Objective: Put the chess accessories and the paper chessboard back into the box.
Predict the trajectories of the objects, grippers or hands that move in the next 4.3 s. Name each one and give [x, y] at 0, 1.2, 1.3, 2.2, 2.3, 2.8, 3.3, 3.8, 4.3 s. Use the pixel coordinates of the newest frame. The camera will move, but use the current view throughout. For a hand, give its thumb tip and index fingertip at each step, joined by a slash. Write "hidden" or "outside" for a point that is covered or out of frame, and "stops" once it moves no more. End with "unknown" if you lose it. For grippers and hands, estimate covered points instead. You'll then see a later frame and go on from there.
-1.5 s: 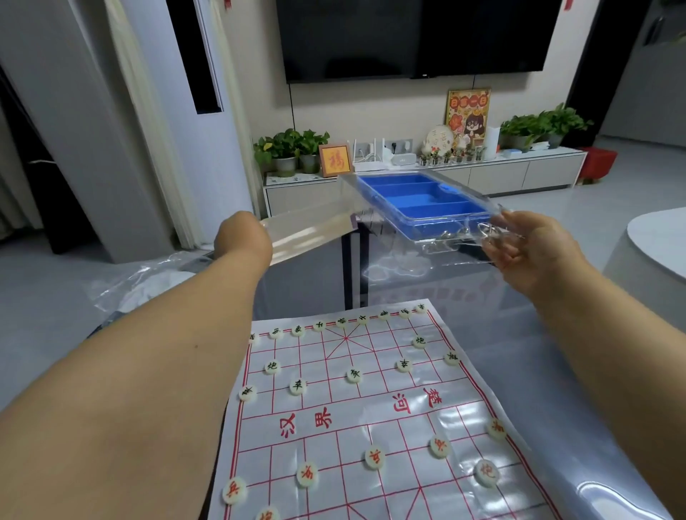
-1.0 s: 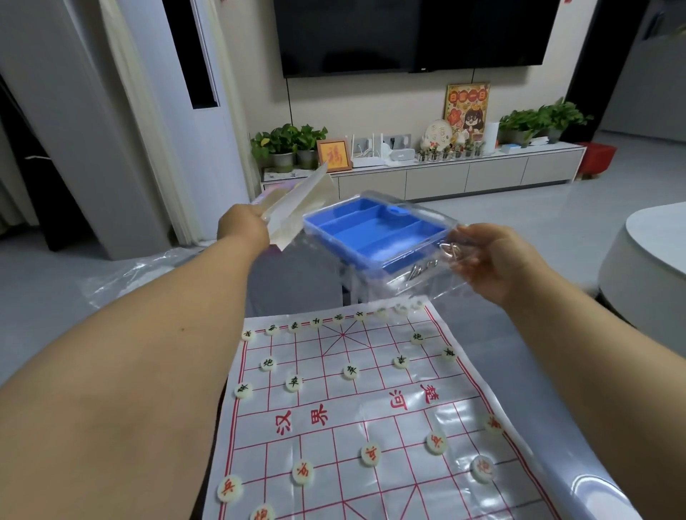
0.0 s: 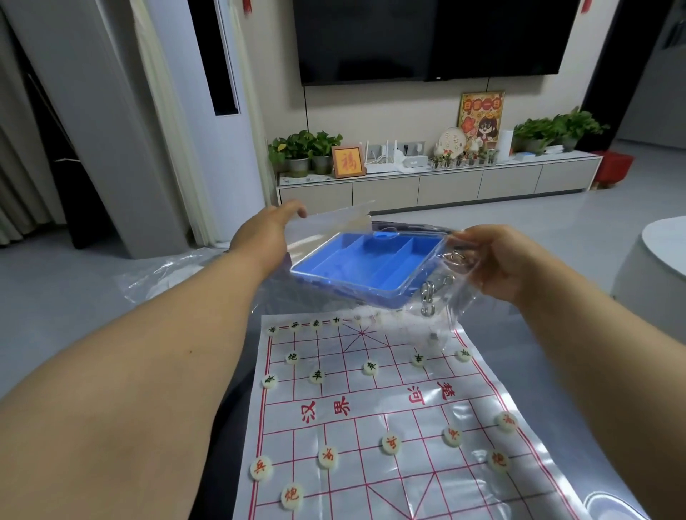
purple cardboard chess box: [324, 228] [314, 237] [316, 237] [362, 245] [363, 250] [356, 239] [351, 240] [344, 238] [341, 238]
blue tray in clear plastic insert: [369, 265] [389, 267] [392, 265] [361, 267] [363, 268] [353, 260] [347, 256] [341, 245] hidden
left hand: [276, 251]/[305, 217] [249, 264]/[299, 239] [250, 266]/[301, 240] [319, 257]/[339, 244] [328, 271]/[339, 246] [317, 264]/[323, 228] [293, 252]/[293, 231] [301, 250]/[292, 221] [292, 243]/[292, 212]
right hand: [452, 242]/[443, 246] [481, 254]/[476, 258] [489, 252]/[482, 256] [399, 261]/[415, 264] [401, 267]/[428, 256] [414, 229]/[409, 222] [401, 237]/[400, 230] [393, 230]/[399, 214] [403, 228]/[396, 205]

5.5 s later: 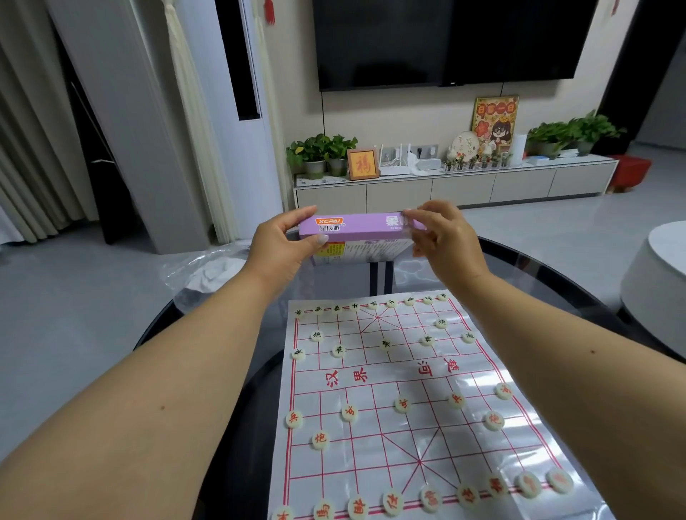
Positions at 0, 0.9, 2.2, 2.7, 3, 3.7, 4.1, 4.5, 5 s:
purple cardboard chess box: [360, 234] [355, 233] [362, 237] [358, 238] [354, 232] [347, 233] [342, 233] [350, 236] [352, 234]
right hand: [412, 228]/[406, 211] [410, 233]/[406, 216] [423, 270]/[403, 228] [403, 257]/[398, 226] [399, 243]/[401, 217] [398, 246]/[390, 218] [395, 251]/[388, 220] [394, 254]/[393, 221] [398, 243]/[401, 229]

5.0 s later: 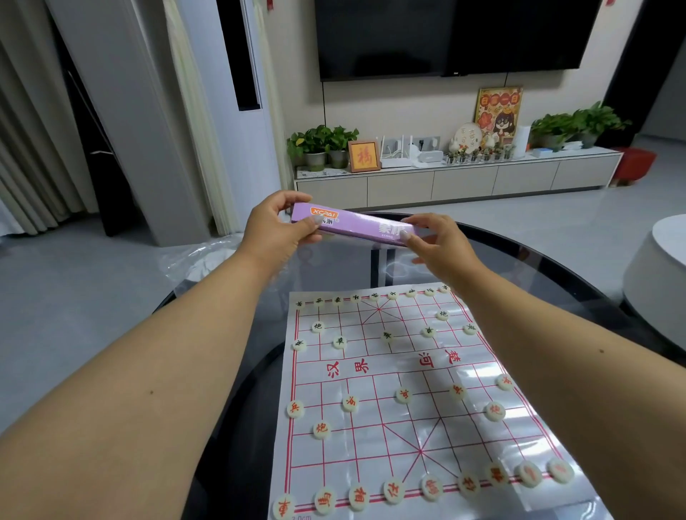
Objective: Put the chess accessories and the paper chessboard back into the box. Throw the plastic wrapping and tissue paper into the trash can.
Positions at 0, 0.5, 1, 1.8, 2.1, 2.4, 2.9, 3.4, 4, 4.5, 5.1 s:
purple cardboard chess box: [354, 225] [361, 231] [358, 237] [407, 243] [470, 253] [514, 275] [529, 301] [533, 301] [530, 292] [532, 281] [532, 281]
blue tray in clear plastic insert: hidden hidden hidden [404, 227] [470, 234] [514, 259] [531, 283] [534, 283] [538, 284] [551, 281] [551, 281]
left hand: [319, 218]/[313, 202] [308, 235]/[312, 215] [317, 243]/[312, 227] [385, 217]/[399, 242] [476, 225]/[464, 251] [526, 287]/[520, 288] [558, 352]/[557, 340] [572, 348]/[559, 332] [582, 346]/[568, 332] [417, 282]/[419, 292] [182, 287]/[187, 299]
right hand: [400, 234]/[403, 220] [404, 235]/[404, 228] [398, 243]/[404, 228] [475, 244]/[461, 245] [554, 262]/[546, 269] [620, 300]/[608, 301] [678, 355]/[673, 332] [685, 356]/[679, 336] [640, 320]/[623, 316] [479, 266]/[471, 279] [219, 309]/[231, 286]

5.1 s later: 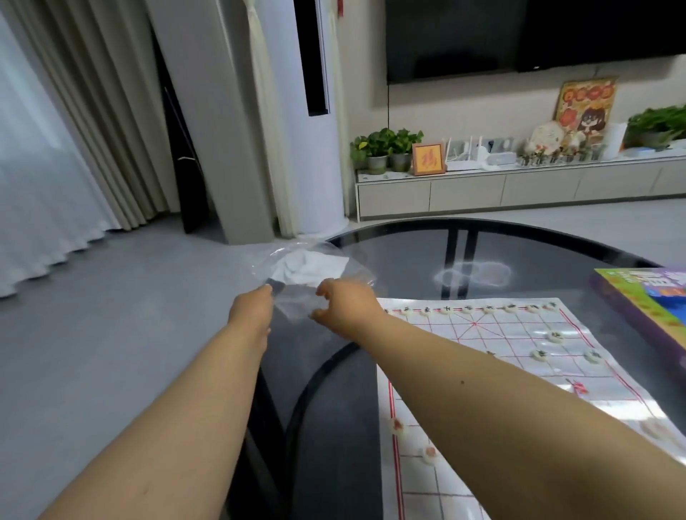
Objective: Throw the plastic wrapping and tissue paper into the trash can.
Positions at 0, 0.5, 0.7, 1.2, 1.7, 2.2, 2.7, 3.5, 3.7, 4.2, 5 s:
clear plastic wrapping: [311, 279] [307, 278] [287, 285] [273, 317] [275, 353] [295, 388] [288, 329] [294, 365] [291, 337] [283, 363] [269, 364]
left hand: [276, 287]/[277, 299] [252, 291]/[254, 308] [257, 282]/[269, 305] [212, 300]/[220, 286] [185, 303]/[199, 280] [278, 371]/[281, 329] [217, 329]/[131, 240] [259, 372]/[245, 385] [244, 354]/[184, 263] [264, 411]/[252, 341] [238, 350]/[251, 339]
right hand: [310, 310]/[319, 288] [309, 299]/[304, 304] [283, 325]/[284, 324] [306, 286]/[336, 260] [322, 319]/[313, 279] [298, 278]/[305, 264] [315, 318]/[385, 220] [246, 377]/[327, 243] [297, 352]/[350, 288] [272, 414]/[258, 282] [298, 296]/[303, 293]

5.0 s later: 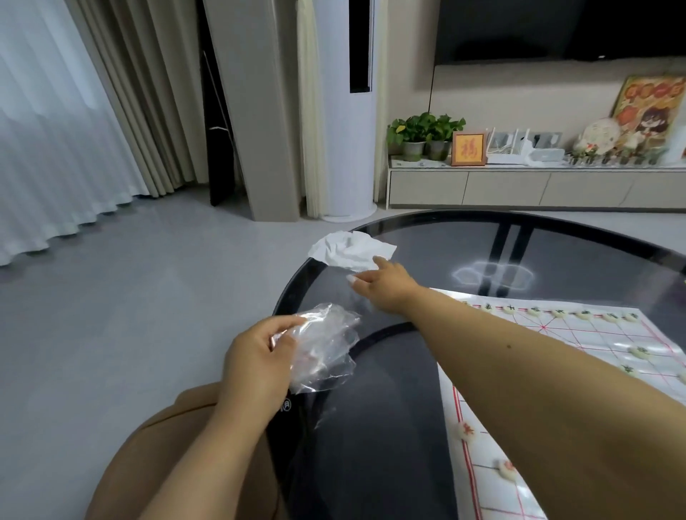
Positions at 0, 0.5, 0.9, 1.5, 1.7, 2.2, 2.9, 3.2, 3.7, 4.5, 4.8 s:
clear plastic wrapping: [319, 347] [310, 352] [290, 357] [230, 388] [214, 518] outside outside outside outside hidden hidden
white tissue paper: [352, 250] [345, 291] [356, 336] [249, 451] outside outside outside outside outside outside hidden
brown trash can lid: [177, 466] [177, 466] [177, 466] [177, 466] [177, 466] [177, 466] [177, 466] [177, 466] [163, 472] [169, 481] [177, 501]
left hand: [294, 329]/[310, 320] [281, 343]/[290, 327] [261, 353]/[271, 330] [274, 380]/[236, 326] [159, 414]/[152, 369] outside outside outside outside outside outside
right hand: [350, 278]/[351, 276] [377, 307]/[378, 301] [359, 237]/[362, 248] [267, 326]/[258, 322] [231, 396]/[227, 396] outside outside/[173, 493] outside outside/[151, 496] outside/[165, 512] outside

